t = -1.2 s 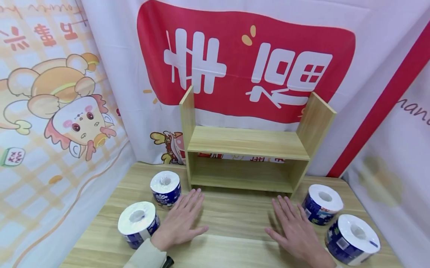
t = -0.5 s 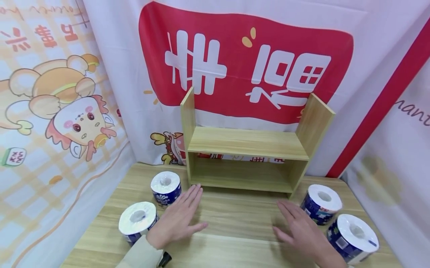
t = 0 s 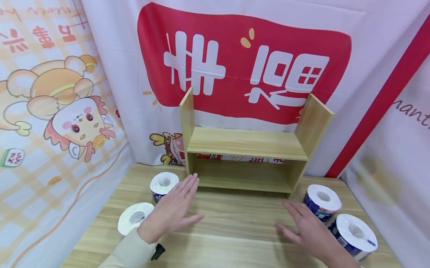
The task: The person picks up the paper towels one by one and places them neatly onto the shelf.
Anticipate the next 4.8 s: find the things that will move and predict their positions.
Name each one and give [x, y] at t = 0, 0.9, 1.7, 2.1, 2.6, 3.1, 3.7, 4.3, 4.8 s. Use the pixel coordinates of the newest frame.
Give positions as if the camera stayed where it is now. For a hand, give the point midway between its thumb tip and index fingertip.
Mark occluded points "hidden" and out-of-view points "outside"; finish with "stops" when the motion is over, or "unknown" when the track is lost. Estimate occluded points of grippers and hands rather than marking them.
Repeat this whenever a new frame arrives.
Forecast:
left hand: [198, 196] [189, 158] [186, 121] [186, 109] stops
right hand: [276, 212] [294, 216] [320, 221] [333, 224] [345, 230] [345, 236] stops

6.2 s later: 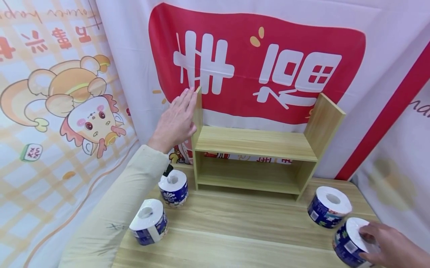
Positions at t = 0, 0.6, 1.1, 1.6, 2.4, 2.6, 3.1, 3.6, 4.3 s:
paper roll in blue wrapper: [358, 243] [358, 243] [357, 243] [358, 243] [357, 243] [357, 243] [356, 244] [353, 246] [349, 244]

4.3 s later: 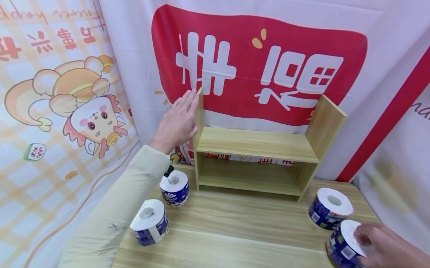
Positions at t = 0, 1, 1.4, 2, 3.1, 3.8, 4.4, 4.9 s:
paper roll in blue wrapper: [351, 246] [341, 243] [333, 241] [311, 235] [284, 222] [273, 211] [264, 197] [257, 191]
right hand: [347, 249] [339, 245] [334, 244] [312, 240] [286, 227] [275, 214] [263, 200] [256, 194]

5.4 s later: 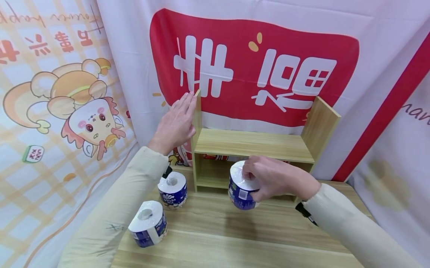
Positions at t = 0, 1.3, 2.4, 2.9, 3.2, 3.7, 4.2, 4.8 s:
paper roll in blue wrapper: [245, 185] [232, 170] [223, 153] [219, 146] [218, 142] [218, 137] stops
right hand: [245, 188] [229, 170] [219, 153] [214, 146] [213, 141] [211, 135] [210, 132] [208, 132]

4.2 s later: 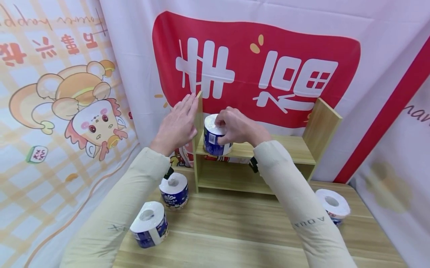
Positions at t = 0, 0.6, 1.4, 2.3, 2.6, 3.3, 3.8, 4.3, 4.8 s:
right hand: [212, 133] [210, 133] [211, 131] [228, 133] [234, 135] [252, 147] [265, 161] [283, 175] [301, 185]

